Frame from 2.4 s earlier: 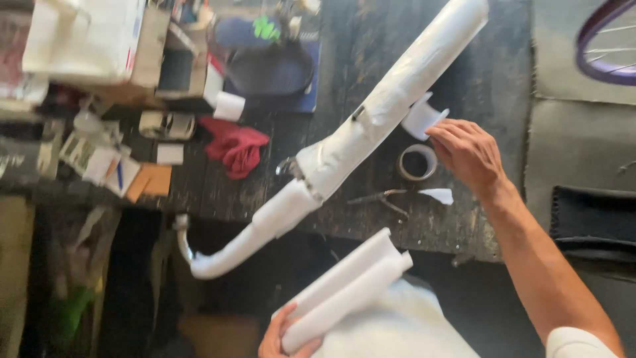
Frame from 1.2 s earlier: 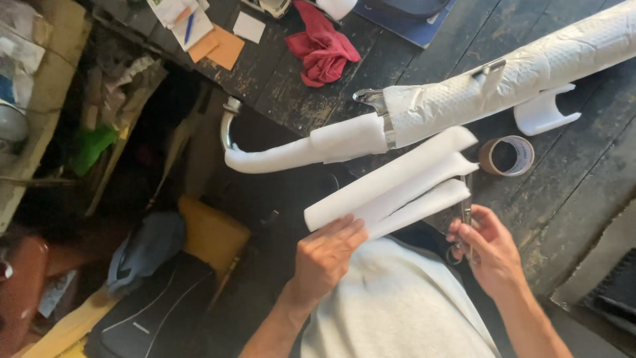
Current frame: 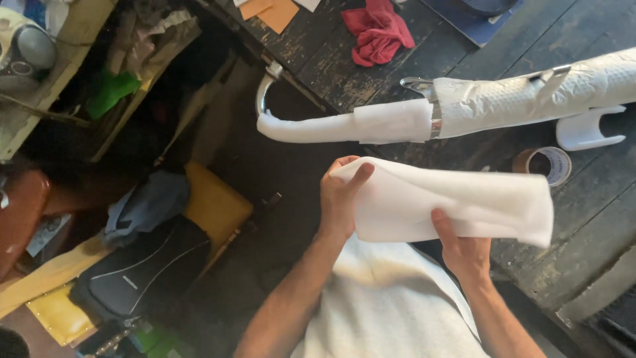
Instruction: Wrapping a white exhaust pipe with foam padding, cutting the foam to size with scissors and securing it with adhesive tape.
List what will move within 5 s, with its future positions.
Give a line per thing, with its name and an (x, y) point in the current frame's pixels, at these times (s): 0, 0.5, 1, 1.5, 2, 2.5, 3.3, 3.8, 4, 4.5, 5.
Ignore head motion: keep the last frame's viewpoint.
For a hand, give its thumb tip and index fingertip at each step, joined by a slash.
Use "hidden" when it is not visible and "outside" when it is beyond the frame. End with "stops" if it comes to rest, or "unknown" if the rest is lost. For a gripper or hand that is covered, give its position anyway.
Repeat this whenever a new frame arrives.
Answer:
white foam sheet: (442, 204) (463, 184) (489, 157) (468, 110) (502, 138) (484, 141) (472, 70) (465, 90) (479, 98) (503, 104) (501, 111)
metal scissors: hidden (453, 244) (463, 245) (537, 217) (529, 182) (508, 199) (479, 233) (479, 229) (490, 235) (496, 241) (507, 230)
left hand: (375, 163)/(364, 165) (388, 148)/(362, 163) (416, 121)/(387, 132) (400, 145)/(383, 150) (456, 219)/(439, 150) (473, 169)/(437, 158) (471, 100)/(448, 89) (456, 121)/(437, 115) (461, 131)/(440, 126) (474, 151)/(458, 126) (478, 155)/(453, 129)
right hand: (437, 213)/(442, 206) (476, 238)/(439, 231) (466, 275)/(454, 236) (503, 244)/(494, 218) (466, 193)/(493, 189) (460, 224)/(467, 200) (456, 250)/(458, 221) (446, 239)/(468, 242) (477, 252)/(469, 248) (481, 258)/(476, 255) (494, 264)/(497, 263)

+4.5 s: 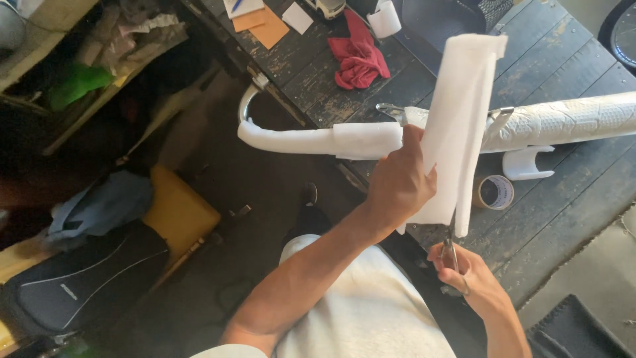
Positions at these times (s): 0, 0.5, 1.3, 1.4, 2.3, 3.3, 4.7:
white foam sheet: (459, 129) (458, 136) (465, 138) (466, 141) (463, 176) (472, 198) (453, 192)
metal scissors: (450, 251) (461, 240) (458, 244) (462, 246) (453, 264) (467, 282) (517, 282)
left hand: (435, 168)/(423, 145) (438, 172)/(419, 148) (428, 185)/(423, 153) (427, 184)/(423, 150) (433, 200)/(431, 172) (448, 213)/(445, 188) (419, 211)/(438, 168)
right hand: (438, 267)/(433, 266) (448, 272)/(451, 273) (464, 270)/(453, 283) (440, 266)/(451, 276) (423, 271)/(443, 279) (431, 262)/(447, 278) (507, 310)/(533, 313)

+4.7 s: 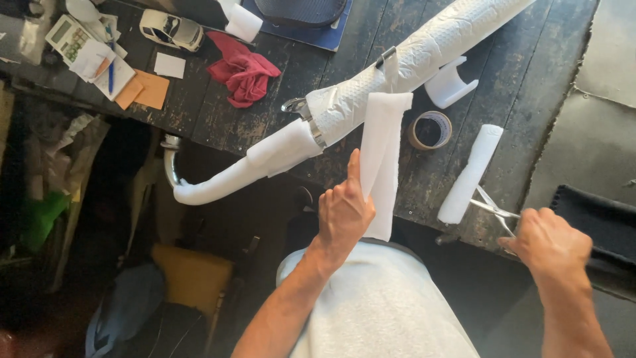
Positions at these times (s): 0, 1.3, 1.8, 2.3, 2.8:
white foam sheet: (381, 164) (421, 199) (389, 182) (334, 181) (151, 153)
metal scissors: (495, 210) (454, 182) (474, 164) (458, 176) hidden
left hand: (360, 196)/(353, 150) (407, 211)/(408, 173) (381, 199)/(376, 181) (314, 214)/(314, 208) (146, 179)/(148, 175)
right hand: (499, 240)/(527, 231) (438, 187)/(444, 204) (463, 191)/(490, 194) (373, 208)/(363, 164) (157, 148)/(163, 138)

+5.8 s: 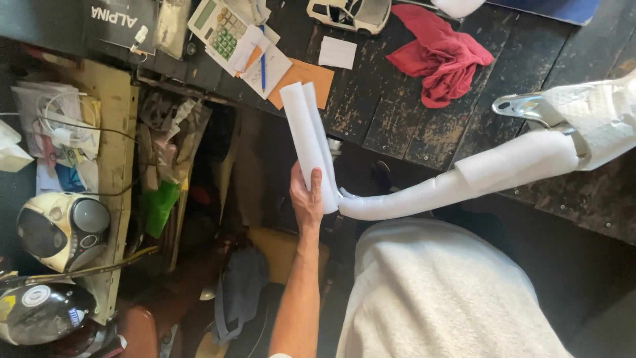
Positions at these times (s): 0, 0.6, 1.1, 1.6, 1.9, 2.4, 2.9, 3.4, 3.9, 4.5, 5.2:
white foam sheet: (309, 146) (307, 145) (313, 147) (472, 184) (614, 216) outside outside outside outside outside outside
metal scissors: hidden hidden hidden (568, 230) outside outside outside outside outside outside outside
left hand: (318, 168)/(305, 157) (315, 167)/(302, 156) (320, 171)/(304, 158) (455, 216)/(453, 196) (606, 261)/(574, 231) outside outside outside outside outside outside

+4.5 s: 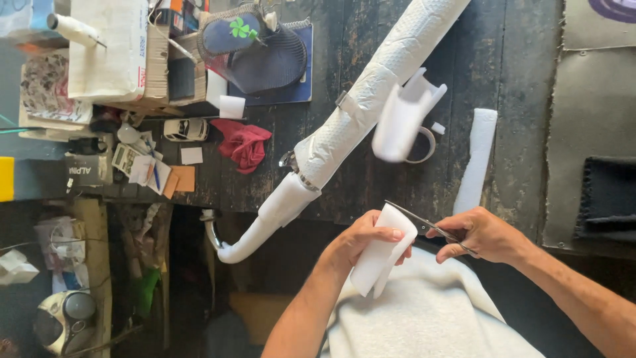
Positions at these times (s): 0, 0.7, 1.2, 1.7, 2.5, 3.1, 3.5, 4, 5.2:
white foam sheet: (383, 251) (353, 244) (263, 285) (234, 226) (237, 228) (214, 233) (209, 232) (199, 233) (201, 236)
metal scissors: (433, 228) (486, 171) hidden hidden hidden hidden hidden hidden hidden
left hand: (401, 236)/(408, 242) (363, 248)/(364, 218) (262, 297)/(259, 270) (178, 264)/(187, 255) (228, 224)/(239, 221) (196, 231)/(206, 230) (188, 228)/(200, 225) (185, 239)/(193, 227) (202, 240)/(209, 223)
right hand: (435, 259)/(429, 239) (504, 203)/(511, 172) (285, 285)/(277, 270) (240, 217)/(241, 214) (231, 220)/(240, 224) (217, 237)/(231, 230) (217, 228)/(229, 230) (197, 231)/(215, 234) (193, 236)/(204, 237)

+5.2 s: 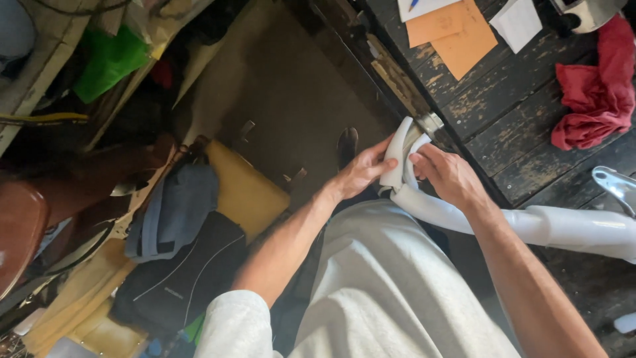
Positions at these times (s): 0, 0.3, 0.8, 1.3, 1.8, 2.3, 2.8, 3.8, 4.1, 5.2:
white foam sheet: (401, 154) (404, 155) (405, 154) (406, 154) (404, 161) (364, 158) (381, 194) (477, 322) (484, 310) outside
left hand: (402, 163)/(402, 133) (401, 163)/(402, 134) (400, 163)/(404, 128) (403, 162)/(405, 124) (398, 167)/(397, 132) (369, 165)/(357, 148) (396, 214)/(380, 190) (492, 330)/(480, 314) (503, 324)/(480, 301) outside
right hand: (413, 158)/(418, 168) (410, 170)/(418, 167) (407, 169)/(417, 163) (411, 166)/(420, 163) (414, 166)/(424, 171) (426, 174)/(423, 167) (598, 306)/(611, 303) outside outside outside

